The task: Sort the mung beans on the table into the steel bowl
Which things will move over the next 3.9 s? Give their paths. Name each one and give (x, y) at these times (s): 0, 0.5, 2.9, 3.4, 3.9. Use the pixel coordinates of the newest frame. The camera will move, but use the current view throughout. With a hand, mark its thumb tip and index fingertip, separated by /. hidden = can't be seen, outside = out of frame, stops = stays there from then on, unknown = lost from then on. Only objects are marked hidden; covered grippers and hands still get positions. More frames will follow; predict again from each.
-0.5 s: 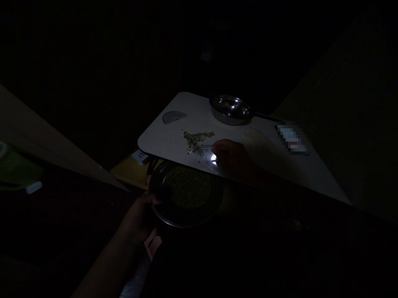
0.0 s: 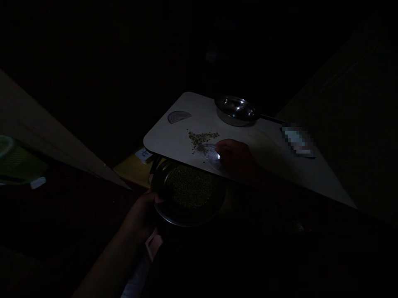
clear plastic protractor: (211, 153) (210, 153) (213, 156) (215, 162) (216, 160)
right hand: (212, 146)/(213, 150) (211, 146)/(211, 150) (219, 149)/(217, 151) (226, 158)/(220, 157) (227, 156)/(222, 155)

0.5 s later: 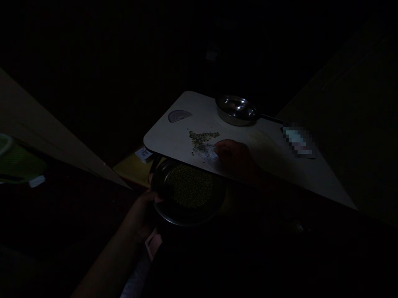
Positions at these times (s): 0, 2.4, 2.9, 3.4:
clear plastic protractor: (210, 153) (214, 156) (215, 162) (217, 160)
right hand: (211, 146)/(211, 150) (220, 149)/(218, 150) (226, 157)/(220, 157) (228, 156)/(222, 155)

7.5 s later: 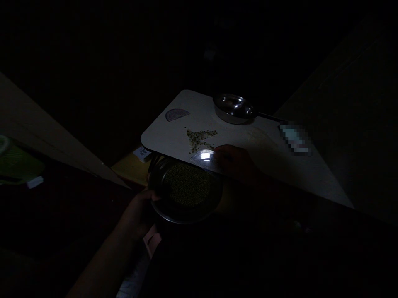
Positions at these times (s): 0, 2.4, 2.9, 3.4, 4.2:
right hand: (214, 156)/(209, 155) (211, 152)/(207, 153) (215, 144)/(215, 149) (216, 146)/(213, 150) (214, 148)/(210, 150)

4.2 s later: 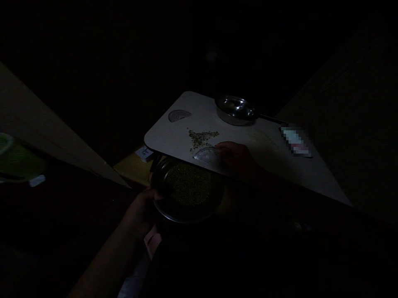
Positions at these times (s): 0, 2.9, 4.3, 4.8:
right hand: (216, 149)/(212, 150) (211, 144)/(210, 149) stops

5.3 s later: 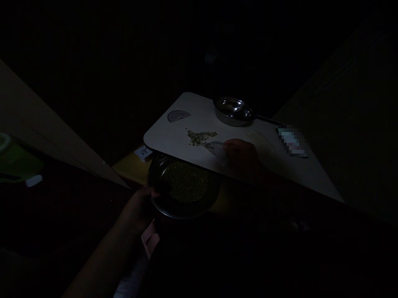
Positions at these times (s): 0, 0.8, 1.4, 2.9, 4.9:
clear plastic protractor: (217, 151) (207, 149) (208, 154) (205, 155) (198, 151)
right hand: (224, 145)/(220, 147) (214, 141)/(209, 141) (214, 146)/(213, 150) (211, 149)/(208, 151) (207, 145)/(201, 146)

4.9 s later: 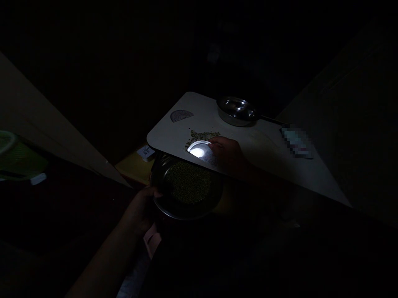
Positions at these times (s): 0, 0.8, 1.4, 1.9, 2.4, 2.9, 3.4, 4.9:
clear plastic protractor: (201, 151) (200, 158) (199, 153) (219, 149) (234, 155) (228, 153) (228, 153) (222, 158)
right hand: (210, 145)/(205, 146) (206, 151)/(201, 150) (207, 148)/(203, 150) (228, 144)/(225, 145) (246, 150)/(245, 153) (237, 148)/(233, 152) (238, 148)/(235, 151) (234, 155)/(229, 156)

